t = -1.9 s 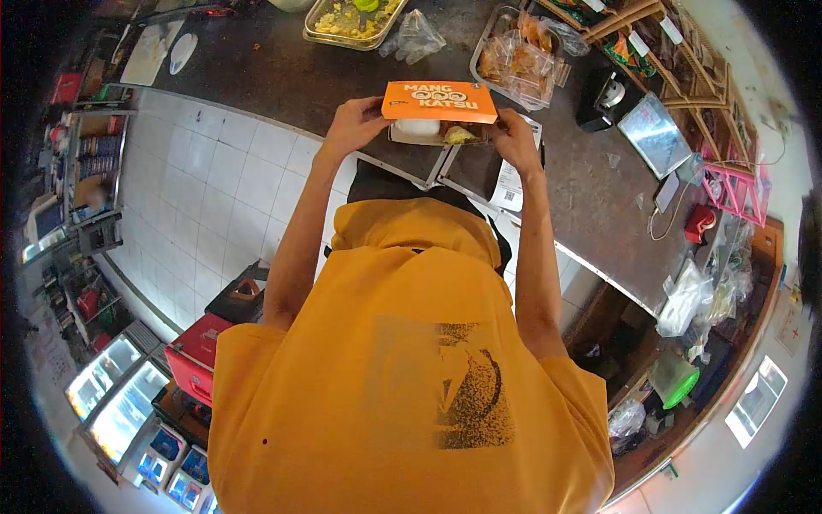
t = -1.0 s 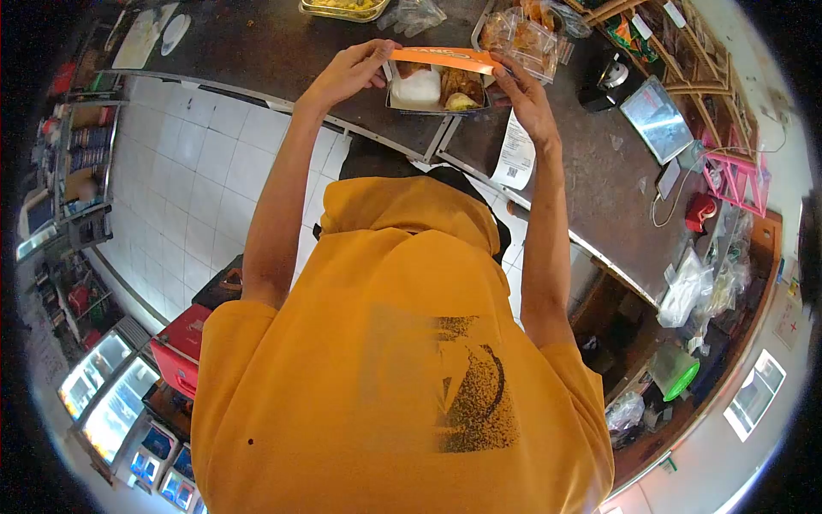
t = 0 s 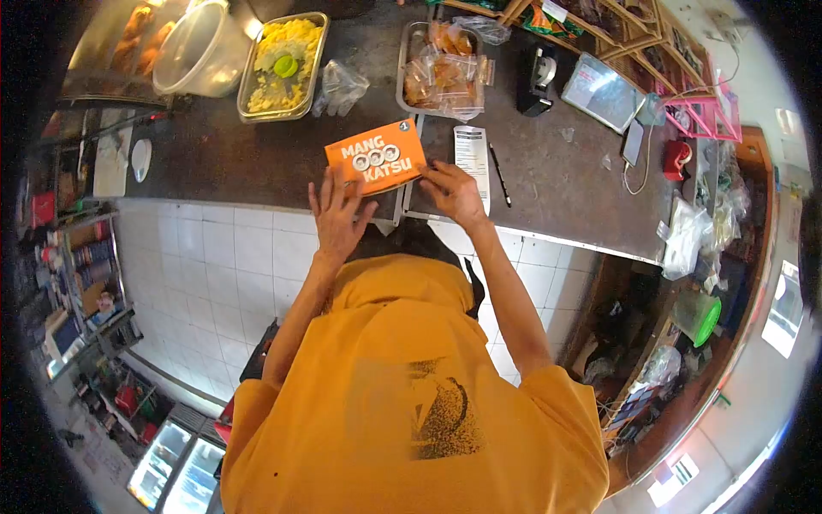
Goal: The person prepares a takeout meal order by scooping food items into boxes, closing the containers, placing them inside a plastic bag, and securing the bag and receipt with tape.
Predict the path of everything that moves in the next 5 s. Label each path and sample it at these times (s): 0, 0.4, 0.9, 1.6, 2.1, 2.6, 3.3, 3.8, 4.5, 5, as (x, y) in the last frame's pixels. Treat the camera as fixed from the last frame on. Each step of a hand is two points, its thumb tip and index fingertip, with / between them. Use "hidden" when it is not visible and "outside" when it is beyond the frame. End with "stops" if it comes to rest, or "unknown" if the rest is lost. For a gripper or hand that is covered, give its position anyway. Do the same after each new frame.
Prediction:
clear plastic carrier bag: hidden hidden hidden hidden hidden hidden hidden hidden (696, 243) (645, 330)
left hand: (366, 201)/(364, 177) (383, 184)/(387, 173) (383, 185)/(386, 174) (378, 184)/(381, 163) (377, 186)/(390, 165) (394, 175)/(388, 170) (406, 249)/(393, 240) (400, 259)/(401, 247) (586, 260)/(582, 259) (666, 269)/(660, 270)
right hand: (426, 183)/(424, 169) (498, 136)/(499, 133) (559, 93)/(554, 100) (433, 157)/(435, 151) (394, 191)/(416, 190) (550, 128)/(563, 128) (572, 116)/(591, 103) (594, 254)/(599, 248) (701, 234)/(700, 233) (656, 313)/(654, 312)

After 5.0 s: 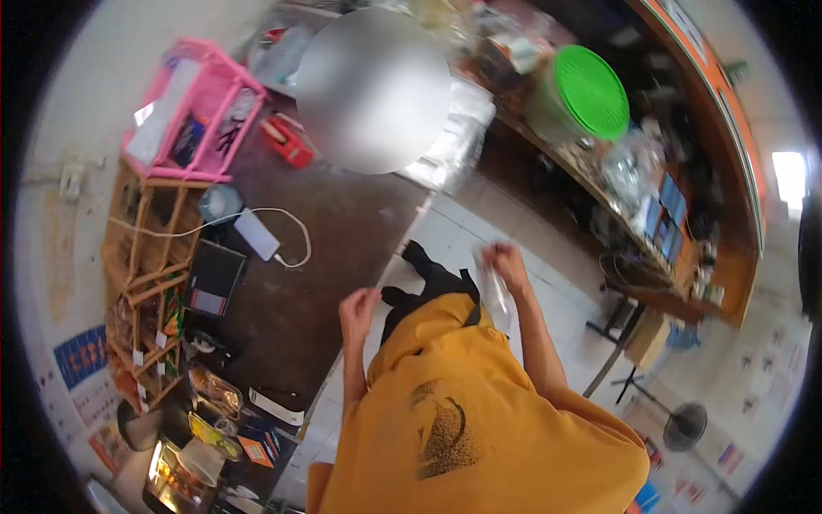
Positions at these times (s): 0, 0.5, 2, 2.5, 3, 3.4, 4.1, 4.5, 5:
clear plastic carrier bag: (493, 290) (421, 227) (392, 268) (387, 299) (372, 300) (365, 306) (386, 290) (391, 300) (411, 158)
left hand: (373, 292)/(377, 294) (380, 226)/(408, 205) (402, 284)/(388, 271) (401, 304)/(399, 297) (304, 314)/(307, 316) (318, 288)/(319, 293) (336, 299)/(332, 317) (383, 300)/(374, 297) (325, 318)/(330, 306)
right hand: (486, 251)/(484, 253) (605, 275)/(632, 252) (391, 286)/(401, 283) (414, 285)/(414, 283) (427, 259)/(414, 253) (403, 318)/(404, 309) (436, 253)/(444, 245) (417, 272)/(402, 251) (523, 178)/(526, 164)

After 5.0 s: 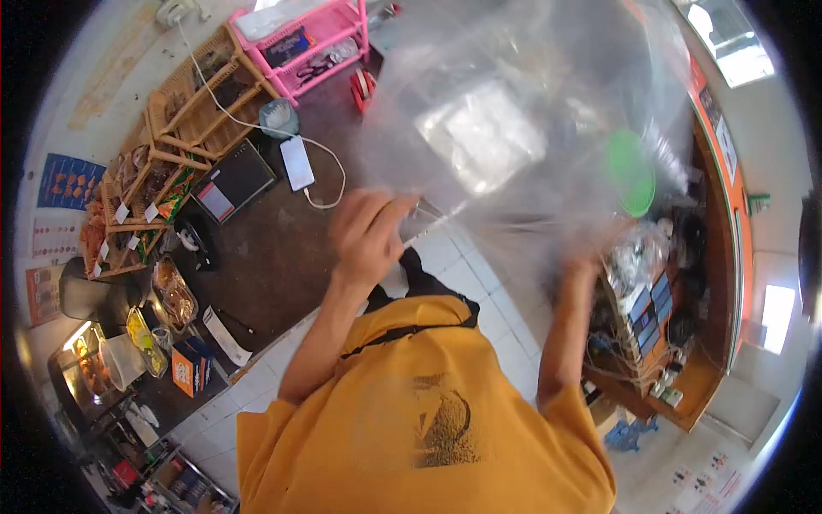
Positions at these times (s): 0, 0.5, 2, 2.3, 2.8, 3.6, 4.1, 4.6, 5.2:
orange Mang Katsu meal box: (184, 371) (184, 371) (183, 366) (257, 258) (283, 339) (326, 256) (341, 230) stops
orange Mang Katsu meal box: (199, 362) (199, 362) (199, 362) (199, 362) (199, 362) (199, 362) (201, 361) (252, 321) (290, 273)
clear plastic carrier bag: (514, 128) (422, 258) (258, 364) (258, 321) (260, 316) (272, 288) (263, 285) (253, 291) (251, 295)
left hand: (394, 210)/(409, 198) (357, 255)/(364, 248) (252, 369)/(251, 362) (243, 328)/(245, 323) (232, 337)/(240, 331) (247, 319)/(245, 319) (273, 318)/(264, 315) (237, 317)/(246, 310) (267, 319)/(252, 311)
right hand: (570, 192)/(576, 183) (485, 231)/(474, 222) (190, 381)/(163, 370) (233, 299)/(196, 266) (277, 337)/(241, 330) (296, 287)/(278, 278) (202, 379)/(173, 374) (235, 354)/(201, 335) (267, 312)/(248, 287)

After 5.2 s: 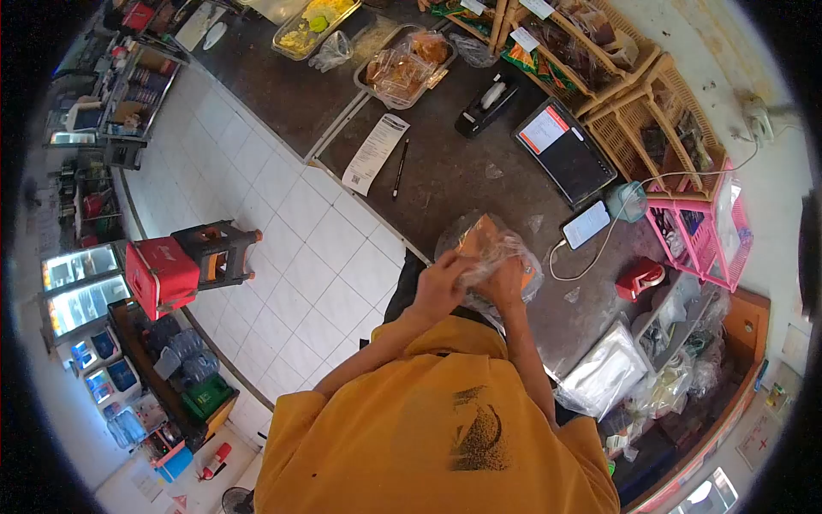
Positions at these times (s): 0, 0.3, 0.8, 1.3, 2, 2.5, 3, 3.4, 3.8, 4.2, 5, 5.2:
orange Mang Katsu meal box: (488, 252) (494, 259) (514, 274) (533, 275) stops
clear plastic carrier bag: (489, 257) (511, 269) (555, 292) (558, 288) (540, 275) (548, 281) (547, 279) (547, 280) (548, 279) (546, 276) (557, 289) (554, 288)
clear plastic cutlery wrapper: hidden hidden hidden (682, 311) (681, 311) (695, 337) (678, 308) (682, 308) (683, 312) (699, 358) hidden hidden
white plastic spoons: hidden hidden hidden (675, 309) (675, 309) (675, 309) (670, 306) (680, 309) (684, 319) (701, 372) (594, 298) (529, 258)
left hand: (463, 280)/(471, 263) (471, 244)/(479, 223) (500, 247)/(503, 241) (527, 269)/(518, 272) (527, 248)/(515, 244) (538, 256)/(527, 255) (533, 256)/(520, 254) (534, 255)/(524, 254) (531, 257)/(527, 252) (517, 248)/(512, 236) (523, 240)/(530, 233) (522, 238)/(526, 235)
right hand: (463, 268)/(485, 232) (474, 289)/(474, 274) (571, 321)/(576, 313) (673, 317)/(680, 318) (668, 318)/(669, 315) (692, 354)/(696, 352) (662, 309)/(662, 310) (674, 310)/(674, 313) (681, 325)/(681, 327) (696, 373)/(698, 369) (494, 264)/(498, 259) (578, 333)/(580, 326)

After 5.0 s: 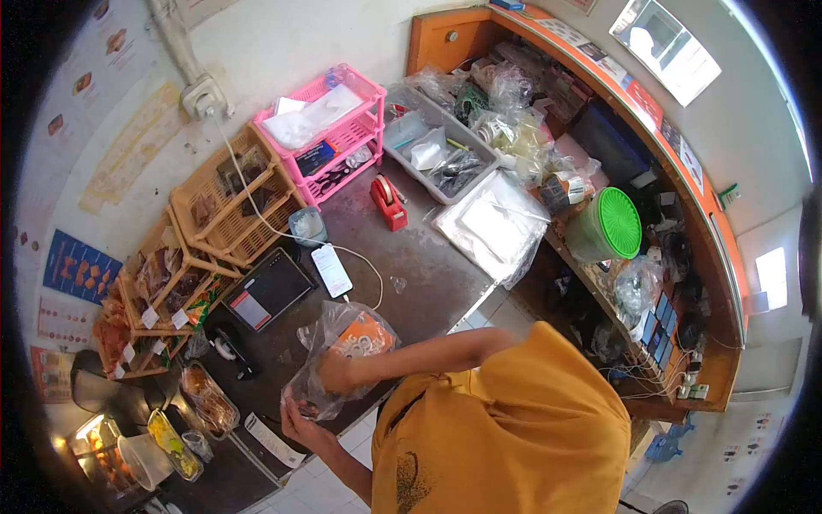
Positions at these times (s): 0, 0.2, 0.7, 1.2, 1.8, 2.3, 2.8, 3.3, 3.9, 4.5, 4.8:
orange Mang Katsu meal box: hidden hidden hidden hidden hidden hidden hidden hidden hidden (344, 360) (322, 388)
orange Mang Katsu meal box: (361, 341) (361, 341) (356, 350) (355, 349) (351, 350) (351, 350) (351, 350) (349, 351) (337, 350) (343, 394) (311, 401)
clear plastic carrier bag: (340, 357) (334, 365) (355, 355) (348, 348) (321, 361) (321, 371) (317, 384) (348, 349) (336, 355) (339, 391) (311, 397)
white plastic spoons: (346, 324) (310, 387) hidden hidden hidden hidden hidden hidden hidden hidden hidden
left hand: (289, 398)/(288, 387) (291, 395)/(293, 387) (349, 374)/(321, 353) (377, 354)/(349, 336) (294, 403)/(293, 396) (319, 395)/(312, 391) (285, 413)/(261, 403) (345, 365)/(330, 351) (345, 350)/(327, 339) (305, 417)/(318, 423) (250, 432)/(260, 442)
right hand: (341, 386)/(340, 379) (383, 334)/(379, 330) (372, 355)/(350, 316) (364, 348)/(359, 340) (355, 327)/(348, 316) (333, 397)/(327, 395) (385, 358)/(378, 357) (370, 350)/(350, 328) (350, 368)/(339, 362) (356, 346)/(347, 358) (365, 418)/(323, 361)

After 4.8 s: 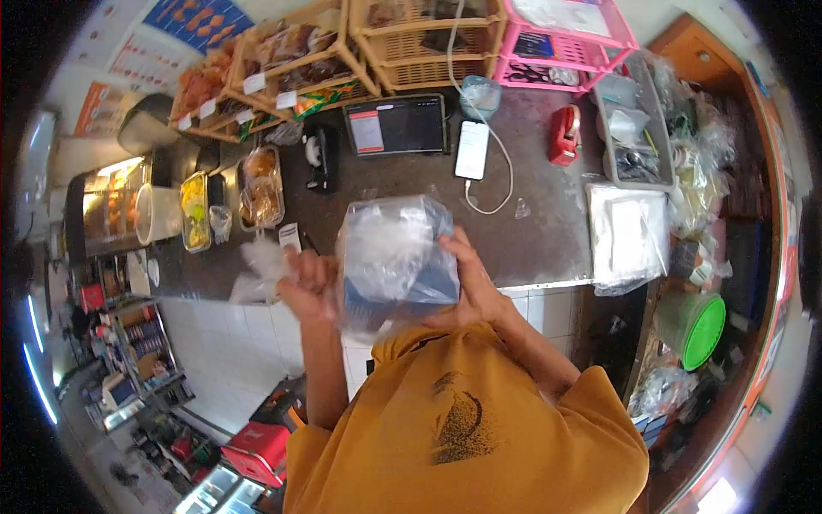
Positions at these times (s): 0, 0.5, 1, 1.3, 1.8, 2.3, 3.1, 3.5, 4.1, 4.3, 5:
orange Mang Katsu meal box: (408, 263) (448, 264) (495, 269) (478, 287) (447, 260) hidden hidden hidden hidden hidden hidden
orange Mang Katsu meal box: (385, 267) (402, 294) (445, 270) (434, 314) (431, 241) (428, 256) stops
clear plastic carrier bag: (389, 263) (413, 292) (459, 274) (446, 307) (431, 243) stops
thin white plastic tie: hidden hidden hidden hidden hidden hidden (479, 83) (485, 87) (490, 82) (481, 140) (471, 238)
left hand: (290, 256)/(294, 272) (330, 334)/(314, 330) (302, 237)/(306, 279) (412, 337)/(394, 348) (414, 237)/(412, 243) (434, 262)/(428, 254) (437, 251)/(414, 238) (442, 244)/(427, 236) (437, 250)/(423, 235) (438, 245)/(429, 233) (438, 224)/(436, 224)
right hand: (426, 322)/(435, 238) (449, 256)/(397, 246) (533, 294)/(494, 233) (457, 240)/(387, 242) (468, 268)/(470, 246) (468, 85)/(470, 83) (480, 79)/(484, 78) (486, 84)/(488, 82) (496, 71)/(492, 69) (482, 149)/(479, 146) (476, 243)/(476, 239)

